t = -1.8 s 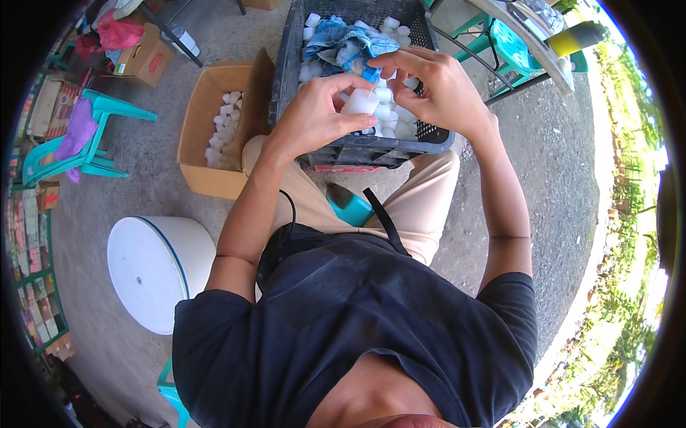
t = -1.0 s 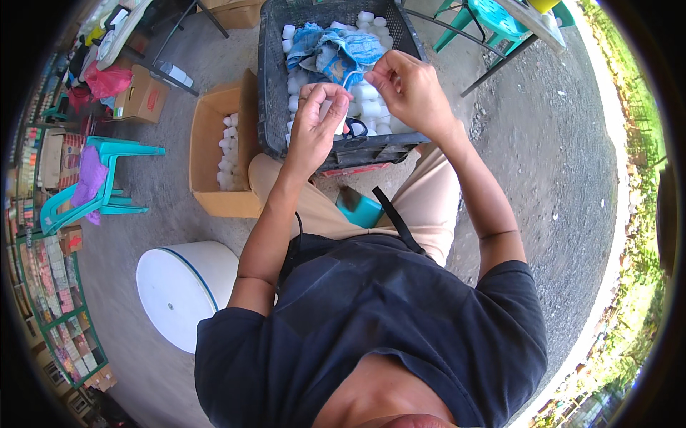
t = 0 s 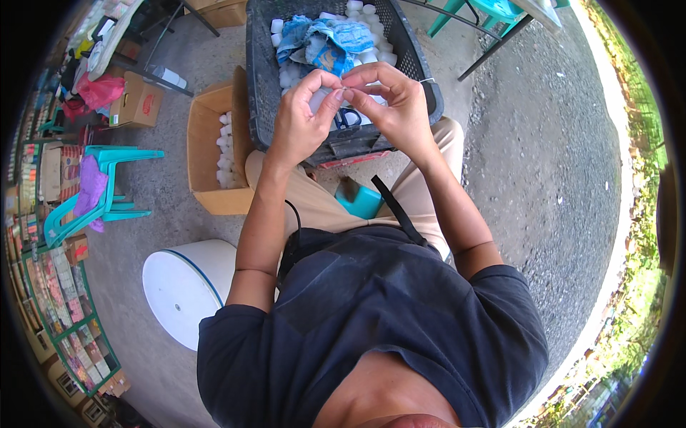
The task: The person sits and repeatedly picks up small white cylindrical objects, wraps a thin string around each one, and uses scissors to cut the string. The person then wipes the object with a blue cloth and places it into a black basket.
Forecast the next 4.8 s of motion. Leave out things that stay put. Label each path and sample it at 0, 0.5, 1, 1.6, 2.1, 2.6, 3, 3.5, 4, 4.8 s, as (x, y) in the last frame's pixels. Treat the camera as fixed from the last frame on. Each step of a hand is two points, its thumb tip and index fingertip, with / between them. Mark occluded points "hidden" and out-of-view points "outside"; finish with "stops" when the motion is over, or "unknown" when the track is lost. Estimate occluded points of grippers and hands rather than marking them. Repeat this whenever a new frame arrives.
small white cylinder: (319, 103) (327, 109) (330, 111) (322, 109) (334, 121) (333, 120) (332, 117) (334, 116) (323, 115) (294, 75)
thin white string: (343, 88) (349, 94) (350, 93) (345, 89) (341, 96) (335, 90) (332, 92) (338, 88) (327, 86) (313, 83)
left hand: (343, 89)/(339, 89) (348, 94)/(343, 101) (344, 91)/(338, 91) (340, 90)/(338, 89) (337, 99)/(339, 95) (320, 88)/(328, 85) (315, 86)/(326, 85) (315, 87)/(329, 90) (332, 91)/(334, 83) (277, 68)/(296, 56)
right hand: (349, 92)/(347, 85) (353, 98)/(351, 90) (350, 97)/(350, 95) (349, 92)/(350, 96) (343, 98)/(343, 103) (335, 99)/(335, 92) (340, 99)/(342, 93) (351, 89)/(346, 87) (344, 93)/(351, 84) (326, 88)/(327, 87)

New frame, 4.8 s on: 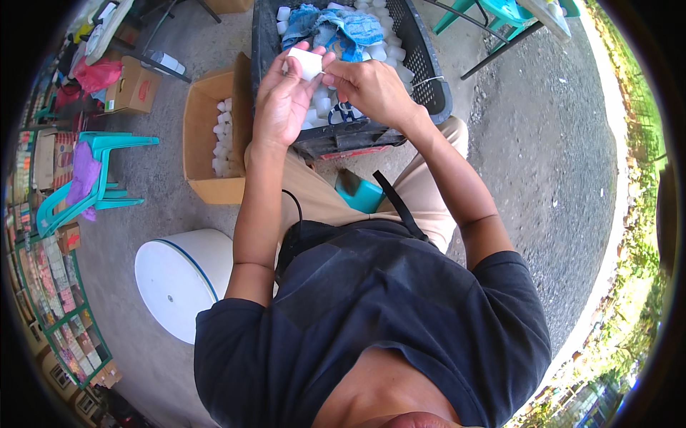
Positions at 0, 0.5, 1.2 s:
small white cylinder: (304, 64) (258, 68) (315, 66)
blue-handled scissors: (344, 111) (337, 112) (387, 82)
thin white string: (324, 73) (291, 91) (330, 96)
left hand: (287, 56)/(307, 44) (249, 76)/(262, 49) (326, 66)/(323, 57)
right hand: (336, 79)/(337, 78) (343, 112)/(344, 97) (389, 140)/(394, 65)

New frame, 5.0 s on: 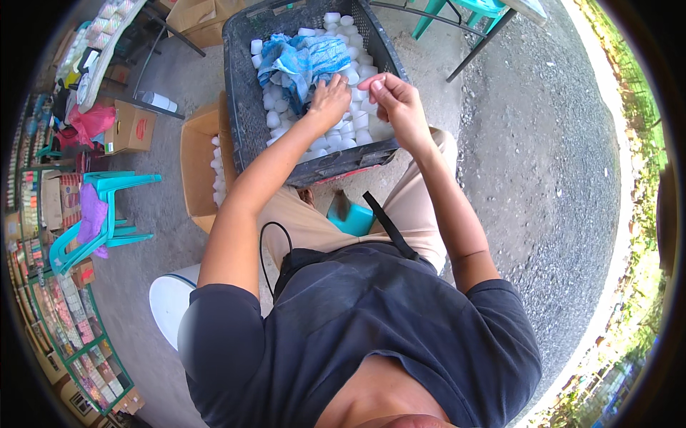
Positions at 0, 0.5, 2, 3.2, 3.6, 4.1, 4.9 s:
small white cylinder: hidden (276, 71) hidden (290, 54) (297, 60) (277, 50) (279, 50)
blue cloth: (301, 64) (301, 64) (288, 65) (299, 52) (290, 53) (313, 74) (313, 74)
thin white string: (364, 94) (338, 94) hidden hidden hidden (330, 96) (321, 104)
left hand: (344, 102)/(347, 88) (272, 74)/(277, 54) (290, 55)/(303, 53) (301, 55)/(286, 43) (304, 66)/(297, 48) (273, 53)/(269, 41) (257, 52)/(271, 42)
right hand: (367, 82)/(356, 88) (329, 60)/(316, 57) (293, 49)/(295, 49) (318, 23)/(317, 24) (304, 38)/(313, 36) (317, 28)/(307, 27) (297, 41)/(293, 35)

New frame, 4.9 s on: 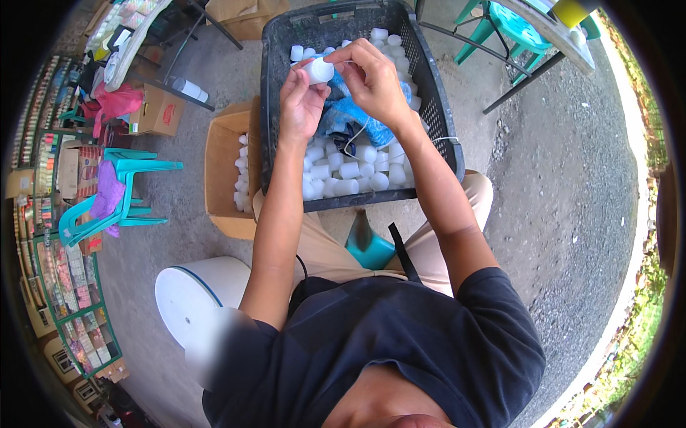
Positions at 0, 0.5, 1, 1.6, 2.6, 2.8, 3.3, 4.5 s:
small white cylinder: (319, 71) (319, 71) (319, 72) (305, 69) (322, 86) (321, 88) (325, 88) (348, 86)
thin white string: (357, 134) (357, 135) (357, 135) (353, 121) (329, 125) (328, 126) (330, 125) (326, 157)
left hand: (296, 70)/(312, 59) (299, 72)/(313, 61) (300, 71)/(312, 61) (284, 71)/(292, 68) (305, 66)/(322, 70) (306, 65)/(321, 73) (310, 65)/(324, 74) (362, 92)/(343, 69)
right hand: (341, 66)/(337, 59) (342, 68)/(342, 57) (341, 69)/(343, 60) (331, 80)/(339, 71) (334, 79)/(331, 75) (334, 81)/(331, 77) (334, 78)/(331, 77) (360, 72)/(360, 67)

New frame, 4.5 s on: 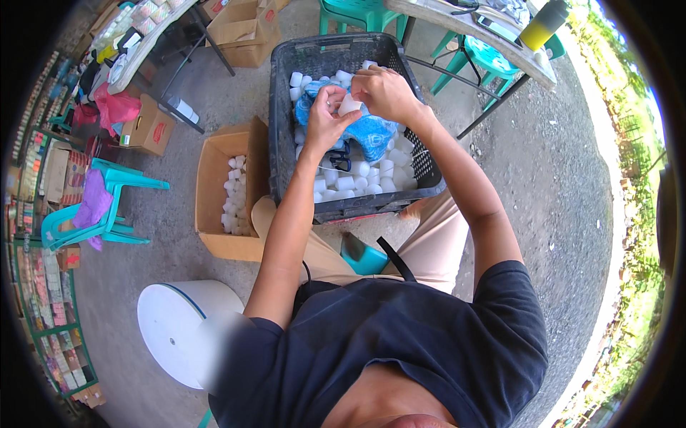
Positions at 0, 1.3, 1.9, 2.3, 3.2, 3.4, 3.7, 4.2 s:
small white cylinder: (349, 106) (337, 112) (347, 120) (349, 120) (288, 102) (263, 116) (300, 155) (335, 157)
blue-handled scissors: (340, 156) (340, 156) (340, 156) (340, 156) (340, 156) (338, 159) (333, 160) (378, 124)
thin white string: (328, 167) (334, 165) (335, 166) (336, 165) (331, 127) (295, 182) (314, 197) (358, 176)
left hand: (361, 111)/(345, 92) (350, 99)/(346, 100) (354, 103)/(353, 104) (352, 99)/(354, 96) (278, 98)/(297, 89) (259, 121)/(276, 109) (309, 160)/(308, 146) (340, 162)/(338, 150)
right hand: (361, 93)/(361, 90) (354, 103)/(354, 104) (356, 102)/(357, 103) (357, 106)/(357, 108) (330, 129)/(331, 132) (334, 153)/(332, 151) (337, 158)/(337, 152) (360, 151)/(368, 106)

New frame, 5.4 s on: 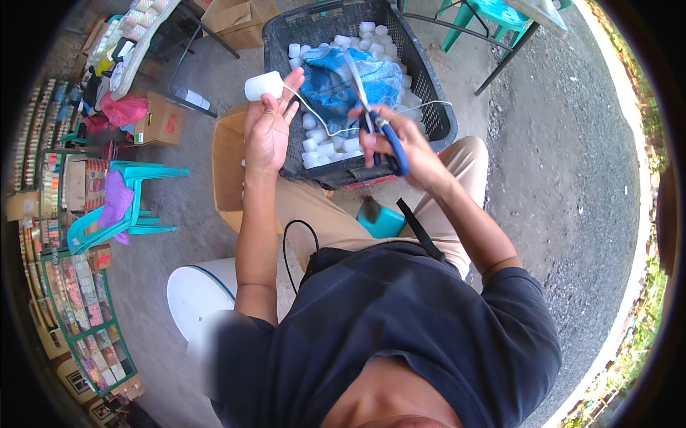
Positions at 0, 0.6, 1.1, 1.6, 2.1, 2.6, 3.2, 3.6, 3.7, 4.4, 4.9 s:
small white cylinder: (264, 87) (278, 116) (234, 157) hidden hidden hidden hidden hidden hidden hidden hidden
small white cylinder: hidden hidden hidden hidden hidden (367, 126) (348, 98) (331, 75) (327, 70) (296, 32) (291, 96)
blue-handled scissors: (371, 118) (324, 175) (329, 135) stops
blue cloth: (348, 86) (348, 86) (348, 86) (341, 84) (340, 70) (357, 58) (350, 82) (354, 88) (349, 90) (329, 53) (340, 72)
thin white string: (320, 119) (342, 104) (428, 99) stops
left hand: (270, 94)/(282, 76) (294, 127)/(273, 102) (241, 154)/(239, 153) (261, 197)/(255, 196) (359, 123)/(361, 109) (372, 137)/(374, 114) (323, 68)/(341, 73) (305, 63)/(339, 66) (320, 62)/(339, 66) (304, 30)/(303, 24) (287, 95)/(290, 82)
right hand: (366, 135)/(354, 121) (334, 151)/(310, 164) (333, 140)/(338, 128) (377, 58)/(391, 55) (388, 18)/(374, 19) (388, 36)/(379, 35) (351, 72)/(344, 65) (348, 89)/(339, 72) (349, 83)/(344, 69) (327, 23)/(319, 12) (349, 118)/(346, 115)

